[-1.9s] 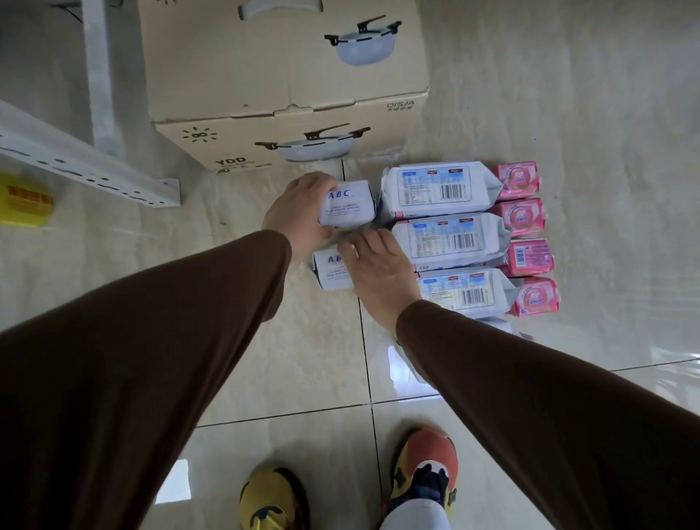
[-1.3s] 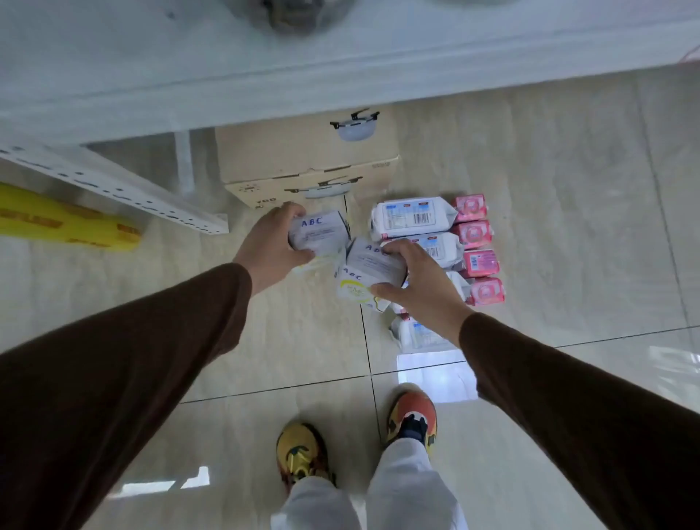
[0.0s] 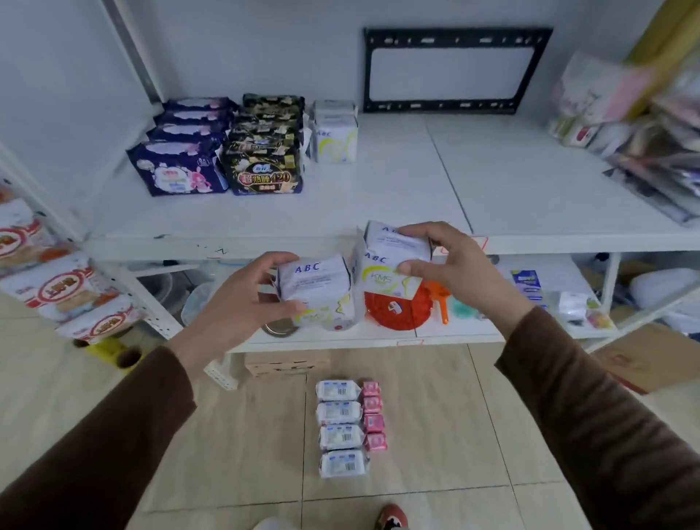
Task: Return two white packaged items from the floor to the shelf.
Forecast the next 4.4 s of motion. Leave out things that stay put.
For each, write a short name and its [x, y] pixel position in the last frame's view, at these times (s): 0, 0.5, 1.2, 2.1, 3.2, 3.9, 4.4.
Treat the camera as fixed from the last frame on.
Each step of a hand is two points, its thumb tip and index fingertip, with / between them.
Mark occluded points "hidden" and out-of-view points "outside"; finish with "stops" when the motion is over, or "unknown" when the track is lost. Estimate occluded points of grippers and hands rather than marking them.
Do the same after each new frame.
small white and yellow ABC pack: [316, 291] [329, 216] [343, 187] [339, 175] stops
small white and yellow ABC pack: [394, 260] [370, 182] [336, 143] [336, 136] stops
left hand: [305, 308]/[300, 262] [316, 227]/[313, 186] [334, 191]/[334, 161] [329, 177]/[327, 144] [323, 305]/[321, 269] [310, 445]/[311, 415] [317, 476]/[319, 452]
right hand: [401, 269]/[402, 233] [386, 199]/[380, 167] [350, 154]/[343, 140] [352, 140]/[343, 136] [373, 284]/[374, 262] [362, 439]/[365, 415] [358, 480]/[363, 451]

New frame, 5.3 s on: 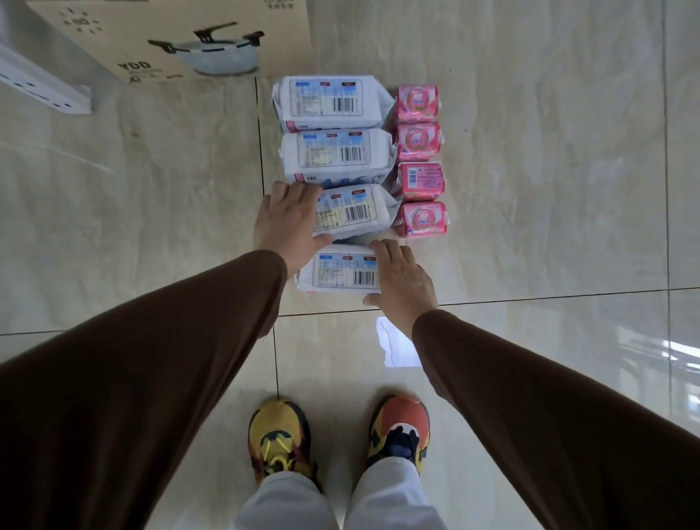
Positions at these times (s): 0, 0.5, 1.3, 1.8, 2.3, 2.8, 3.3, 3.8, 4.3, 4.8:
large white and blue ABC pack: [352, 211] [335, 217] hidden hidden hidden hidden hidden hidden hidden hidden
large white and blue ABC pack: [342, 270] [379, 306] hidden hidden hidden hidden hidden hidden hidden hidden
left hand: [332, 238]/[317, 191] [316, 253]/[297, 204] unknown
right hand: [364, 301]/[372, 251] [406, 329]/[408, 278] unknown

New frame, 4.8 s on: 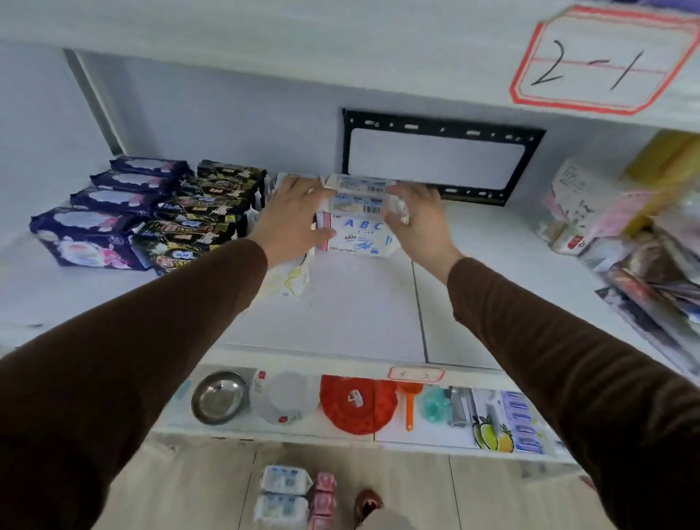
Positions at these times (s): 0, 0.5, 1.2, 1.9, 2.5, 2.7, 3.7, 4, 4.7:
large white and blue ABC pack: [285, 480] [285, 480] [285, 480] [285, 480] [285, 480] [286, 481] [262, 490] [221, 485] [211, 399]
large white and blue ABC pack: [281, 510] [281, 510] [281, 510] [281, 510] [281, 510] [278, 512] outside outside [346, 463]
left hand: [333, 232]/[331, 192] [287, 358]/[293, 320] outside/[202, 497] outside/[224, 513] [256, 511]/[264, 484] [265, 501]/[271, 474] [239, 510]/[245, 473] [195, 512]/[206, 473] [130, 460]/[157, 382]
right hand: [388, 212]/[389, 193] [364, 346]/[365, 320] outside/[279, 511] outside/[280, 521] outside/[296, 499] outside/[297, 501] outside outside [385, 520]/[396, 446]

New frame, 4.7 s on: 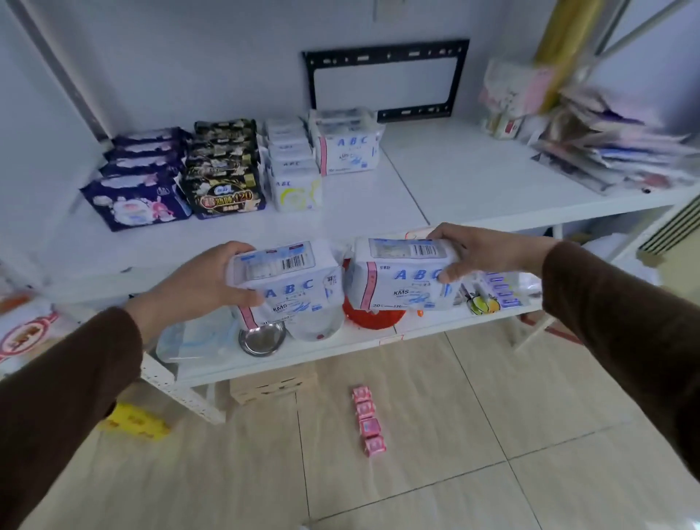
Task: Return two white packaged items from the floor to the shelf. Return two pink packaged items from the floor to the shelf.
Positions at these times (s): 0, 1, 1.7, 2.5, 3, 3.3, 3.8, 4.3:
large white and blue ABC pack: [287, 282] [381, 193] [366, 187] [362, 184] [354, 188] stops
large white and blue ABC pack: [401, 274] [362, 150] [354, 148] [354, 143] [357, 138] stops
left hand: [266, 298]/[259, 256] [372, 194]/[357, 151] [356, 186]/[341, 148] [354, 182]/[339, 144] [337, 196]/[315, 149] [339, 227]/[328, 192] [346, 395]/[340, 366] [368, 454]/[362, 432]
right hand: [437, 282]/[430, 252] [390, 158]/[381, 139] [390, 151]/[383, 137] [388, 145]/[383, 131] [392, 136]/[387, 124] [400, 176]/[397, 168] [395, 354]/[393, 345] [397, 433]/[392, 417]

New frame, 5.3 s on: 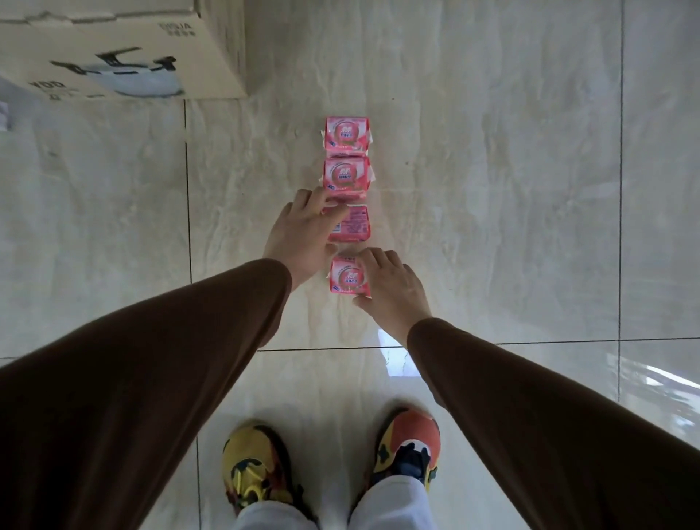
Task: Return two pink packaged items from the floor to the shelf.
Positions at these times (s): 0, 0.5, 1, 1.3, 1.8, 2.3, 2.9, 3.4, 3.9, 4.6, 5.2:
small pink pack: [350, 222] [335, 243] hidden hidden hidden hidden hidden hidden hidden hidden hidden
small pink pack: [349, 276] [392, 286] hidden hidden hidden hidden hidden hidden hidden hidden hidden
left hand: [335, 245]/[342, 208] [335, 268]/[322, 231] unknown
right hand: [357, 301]/[356, 262] [392, 308]/[406, 282] unknown

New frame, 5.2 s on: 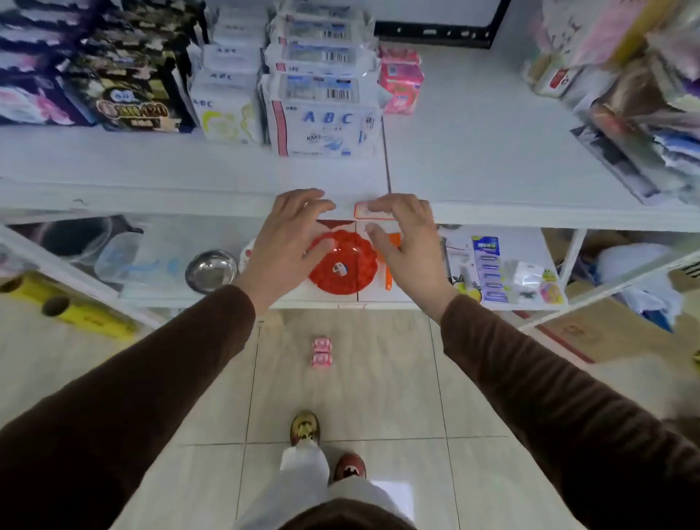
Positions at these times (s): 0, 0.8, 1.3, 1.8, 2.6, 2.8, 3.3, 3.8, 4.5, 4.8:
small pink pack: [322, 344] [322, 344] [322, 344] [322, 347] [322, 350] [338, 327] [403, 205] [429, 143] [413, 130] [412, 125]
small pink pack: [322, 358] [322, 358] [322, 358] [320, 369] [357, 353] [380, 330] [472, 196] [436, 112] [406, 96] [404, 99]
left hand: [329, 240]/[330, 209] [307, 375]/[308, 357] [310, 358]/[313, 343] [319, 358]/[321, 343] [322, 361]/[322, 339] [338, 339]/[338, 312] [399, 233]/[401, 182] [433, 155]/[431, 109] [405, 142]/[399, 114] [404, 136]/[398, 107]
right hand: [375, 225]/[373, 211] [336, 367]/[337, 352] [327, 370]/[326, 355] [322, 375]/[323, 363] [360, 359]/[362, 341] [383, 336]/[387, 313] [480, 203]/[486, 168] [445, 117]/[447, 92] [425, 98]/[414, 87] [425, 100]/[412, 86]

